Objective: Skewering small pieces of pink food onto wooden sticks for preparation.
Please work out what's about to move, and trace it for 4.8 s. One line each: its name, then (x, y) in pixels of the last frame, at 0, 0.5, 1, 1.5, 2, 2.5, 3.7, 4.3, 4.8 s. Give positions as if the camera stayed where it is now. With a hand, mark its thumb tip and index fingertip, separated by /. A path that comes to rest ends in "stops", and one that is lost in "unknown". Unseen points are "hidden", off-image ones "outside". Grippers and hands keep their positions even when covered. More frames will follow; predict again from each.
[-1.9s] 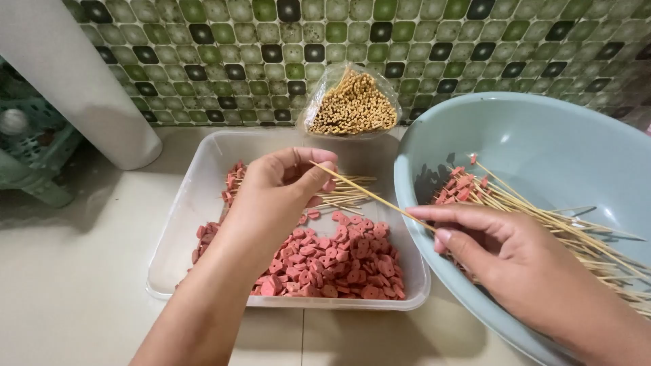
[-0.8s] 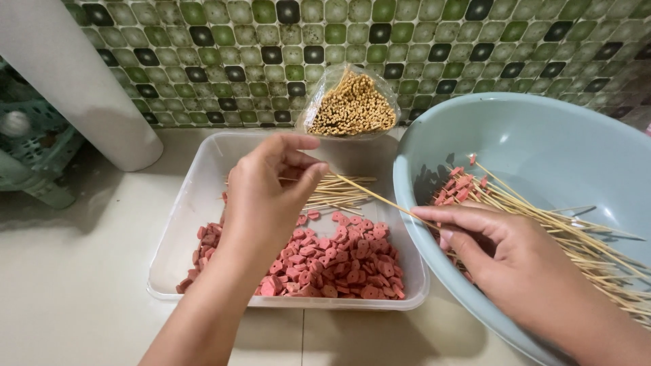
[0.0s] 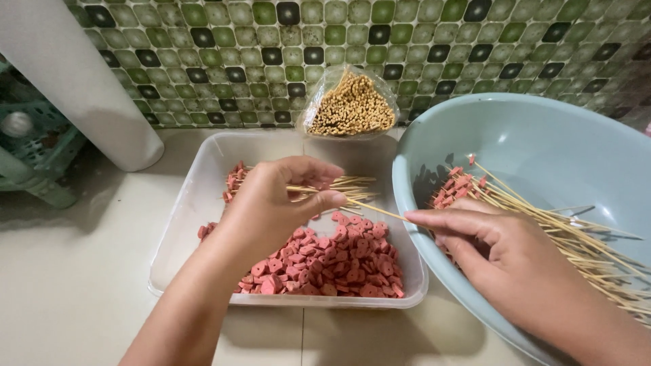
wooden skewer: (364, 205) (378, 212) (316, 178) hidden hidden hidden hidden hidden hidden
left hand: (345, 200)/(343, 180) (319, 202)/(312, 204) (227, 208)/(265, 201) (238, 172)/(252, 182) (287, 195)/(288, 192) (306, 214)/(307, 213) (366, 139)/(371, 124) (355, 119)/(350, 127) (369, 125)/(365, 114)
right hand: (443, 235)/(401, 220) (441, 236)/(423, 197) (432, 259)/(432, 189) (409, 305)/(388, 259) (407, 315)/(398, 288) (409, 315)/(403, 298) (385, 320)/(396, 315) (377, 322)/(390, 313) (405, 306)/(411, 289)

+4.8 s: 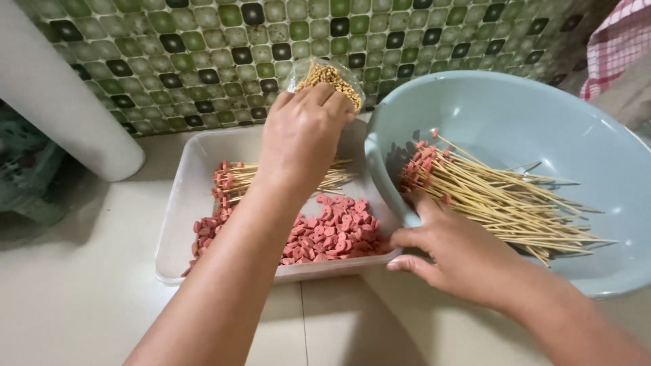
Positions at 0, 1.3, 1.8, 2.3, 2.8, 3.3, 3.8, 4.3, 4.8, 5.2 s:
wooden skewer: hidden (385, 151) (403, 177) (392, 180) (350, 224) (358, 207) (356, 205) (348, 202) stops
left hand: (348, 119)/(344, 110) (409, 167)/(415, 176) (439, 220)/(424, 213) (303, 236)/(317, 229) (280, 228)/(310, 213) (313, 190)/(310, 179) (312, 191)/(304, 177) (312, 187)/(302, 175) (312, 189)/(301, 174) (316, 192)/(310, 176)
right hand: (391, 266)/(394, 254) (445, 175)/(424, 200) (414, 189)/(398, 179) (443, 207)/(428, 215) (423, 237)/(385, 214) (442, 224)/(402, 205) (441, 229)/(404, 208) (435, 226)/(403, 204) stops

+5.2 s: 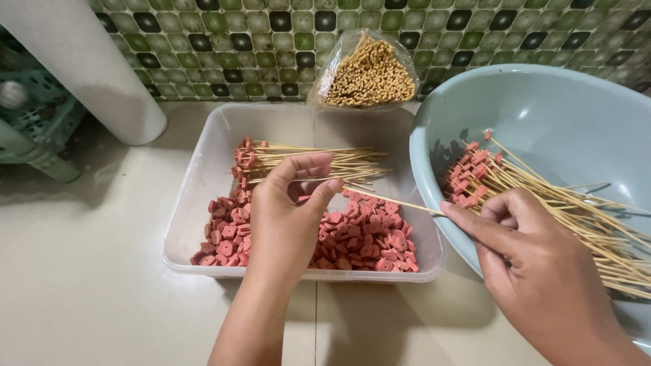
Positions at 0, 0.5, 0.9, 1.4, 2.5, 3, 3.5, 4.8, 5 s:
left hand: (339, 182)/(333, 161) (343, 181)/(347, 173) (347, 179)/(353, 174) (346, 178)/(354, 173) (351, 202)/(357, 199) (248, 152)/(272, 160) (284, 128)/(274, 109) (331, 92)/(339, 104) (349, 86)/(351, 83)
right hand: (481, 241)/(445, 207) (482, 239)/(448, 207) (483, 238)/(446, 205) (483, 235)/(447, 204) (473, 240)/(444, 200) (436, 253)/(432, 184) (435, 252)/(430, 192) (434, 253)/(429, 192) (435, 252)/(431, 200)

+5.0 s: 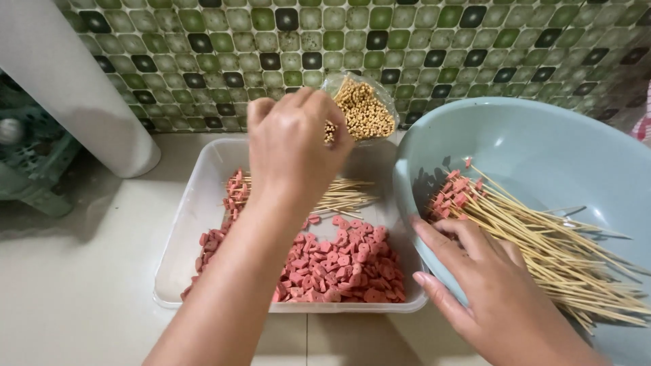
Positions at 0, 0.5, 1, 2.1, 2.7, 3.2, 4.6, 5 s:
wooden skewer: hidden (421, 195) (405, 195) (382, 230) (382, 229) (374, 234) (376, 236) (377, 239)
small pink food slice: hidden hidden hidden hidden (328, 262) (307, 218) hidden hidden
left hand: (334, 125)/(336, 122) (542, 331)/(519, 314) (349, 249)/(347, 231) (316, 261)/(314, 261) (337, 264)/(334, 268) (320, 219)/(321, 230) (319, 213)/(319, 216) (324, 222)/(333, 222)
right hand: (422, 280)/(416, 229) (496, 186)/(434, 195) (457, 240)/(432, 223) (442, 266)/(419, 231) (441, 267)/(418, 233) (461, 274)/(421, 242) (470, 274)/(421, 240) (469, 274)/(419, 241)

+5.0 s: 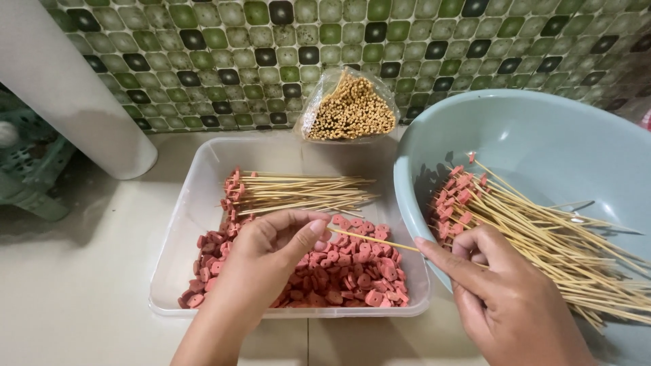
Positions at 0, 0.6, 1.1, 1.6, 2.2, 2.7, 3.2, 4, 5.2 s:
wooden skewer: (376, 240) (379, 239) (391, 251) (333, 207) hidden hidden hidden hidden hidden
wooden skewer: hidden hidden hidden hidden hidden hidden hidden (384, 165) (392, 212)
small pink food slice: hidden (324, 222) (377, 248) hidden hidden hidden hidden hidden hidden
left hand: (321, 224)/(331, 223) (331, 231)/(333, 219) (370, 254)/(372, 242) (278, 208)/(279, 222) (328, 134)/(301, 115) (340, 130)/(328, 135) (328, 123)/(322, 139) (445, 204)/(456, 188) (320, 258)/(344, 260)
right hand: (472, 275)/(420, 241) (461, 275)/(419, 241) (463, 278)/(419, 245) (439, 272)/(440, 211) (427, 276)/(419, 227) (425, 276)/(417, 232) (409, 297)/(398, 255) (457, 252)/(442, 241) (444, 243)/(421, 233)

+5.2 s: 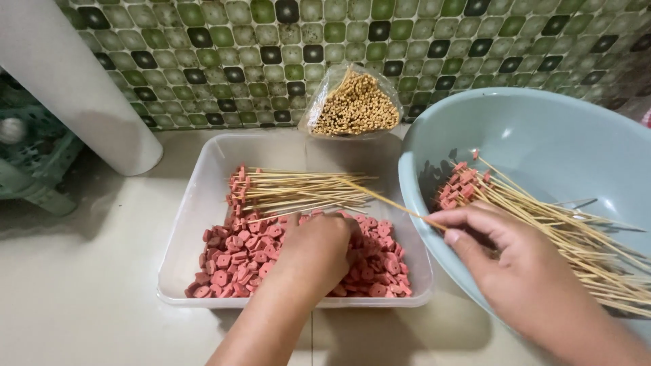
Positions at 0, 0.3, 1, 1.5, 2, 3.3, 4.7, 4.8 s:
wooden skewer: (397, 205) (379, 214) (381, 225) (381, 221) (380, 221) (382, 220) (392, 234) (391, 233)
small pink food slice: hidden hidden hidden hidden (334, 214) (343, 215) (382, 231) (381, 230)
left hand: (324, 253)/(348, 255) (320, 247)/(349, 251) (327, 218)/(335, 198) (320, 203)/(315, 191) (328, 206)/(319, 193) (333, 205)/(324, 182) (369, 226)/(372, 225) (367, 225)/(371, 225)
right hand: (448, 236)/(426, 226) (443, 245)/(417, 230) (452, 256)/(422, 228) (457, 257)/(424, 230) (460, 257)/(425, 231) (460, 255)/(426, 225) (454, 257)/(415, 229) (455, 257)/(416, 231)

